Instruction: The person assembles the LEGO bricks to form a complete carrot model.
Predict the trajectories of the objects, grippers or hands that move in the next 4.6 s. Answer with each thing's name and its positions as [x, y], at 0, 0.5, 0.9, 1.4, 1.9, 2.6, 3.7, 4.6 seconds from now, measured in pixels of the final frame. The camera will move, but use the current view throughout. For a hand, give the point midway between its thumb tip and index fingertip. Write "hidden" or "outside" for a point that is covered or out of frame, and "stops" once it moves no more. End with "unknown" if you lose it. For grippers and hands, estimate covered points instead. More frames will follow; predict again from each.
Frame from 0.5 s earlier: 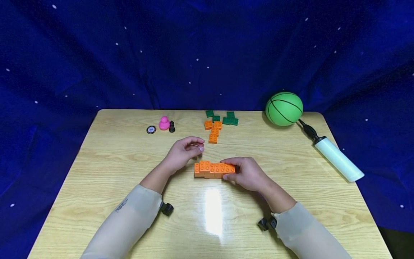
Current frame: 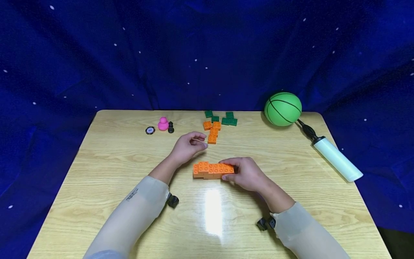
small orange LEGO brick: [212, 140] [212, 140] [212, 140] [212, 140] [210, 141] [207, 145] [210, 154] [214, 164]
left hand: [209, 141] [213, 138] [214, 139] [213, 139] [211, 141] [209, 144] [211, 154] [216, 163]

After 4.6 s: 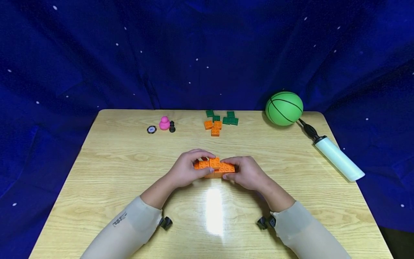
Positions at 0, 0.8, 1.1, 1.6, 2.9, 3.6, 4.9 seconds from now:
left hand: [217, 162] [217, 165] [218, 164] [217, 165] [214, 167] [213, 166] [204, 167]
right hand: [223, 168] [223, 168] [223, 168] [223, 168] [224, 165] [225, 151] [219, 132]

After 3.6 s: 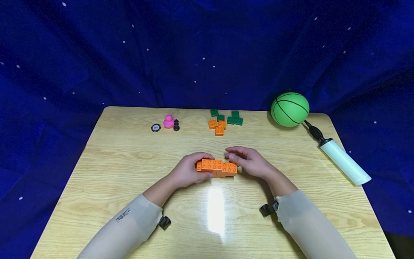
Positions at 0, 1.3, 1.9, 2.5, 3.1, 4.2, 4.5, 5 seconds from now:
small orange LEGO brick: [220, 132] [219, 132] [220, 135] [224, 140] [227, 149] [228, 163] stops
left hand: [216, 166] [208, 167] stops
right hand: [229, 151] [223, 132] [223, 135] [226, 140] [230, 149] [231, 163] [229, 166] [228, 166]

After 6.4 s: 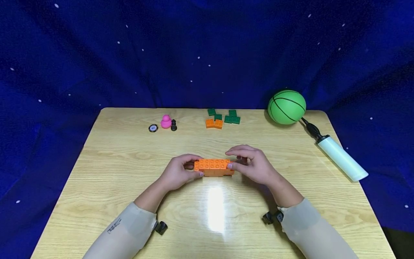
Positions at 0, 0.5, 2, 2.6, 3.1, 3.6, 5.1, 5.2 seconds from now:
small orange LEGO brick: [219, 124] [219, 124] [219, 124] [219, 124] [223, 128] [225, 133] [225, 151] [224, 152]
right hand: [229, 158] [231, 142] [221, 124] [220, 124] [223, 128] [226, 132] [226, 150] [225, 152]

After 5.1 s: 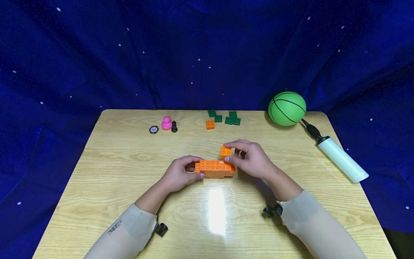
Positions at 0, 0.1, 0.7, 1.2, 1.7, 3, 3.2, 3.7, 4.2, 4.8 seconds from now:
small orange LEGO brick: [226, 153] [225, 154] [222, 162] [221, 164] [221, 165] [221, 164] [221, 164] [222, 163] [223, 161] [222, 159]
left hand: [207, 167] [207, 167] [207, 167] [207, 167] [207, 167] [207, 167] [207, 167] [205, 167] [199, 153] [199, 142]
right hand: [226, 152] [226, 153] [223, 162] [222, 163] [222, 163] [228, 167] [230, 168] [231, 167] [232, 165] [232, 163]

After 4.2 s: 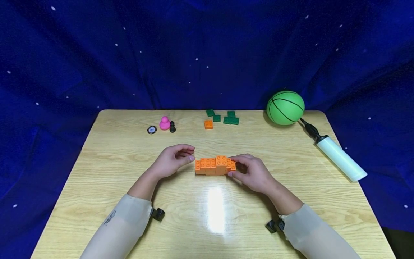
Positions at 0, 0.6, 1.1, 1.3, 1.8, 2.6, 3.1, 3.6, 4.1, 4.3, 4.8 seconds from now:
small orange LEGO brick: [208, 124] [208, 124] [208, 124] [208, 124] [208, 124] [209, 125] [208, 127] [209, 130] [208, 132] [205, 134] [203, 139]
left hand: [197, 153] [198, 142] [202, 135] [203, 133] [206, 129] [210, 125] [210, 127] [211, 131] [210, 134] [207, 135] [205, 139]

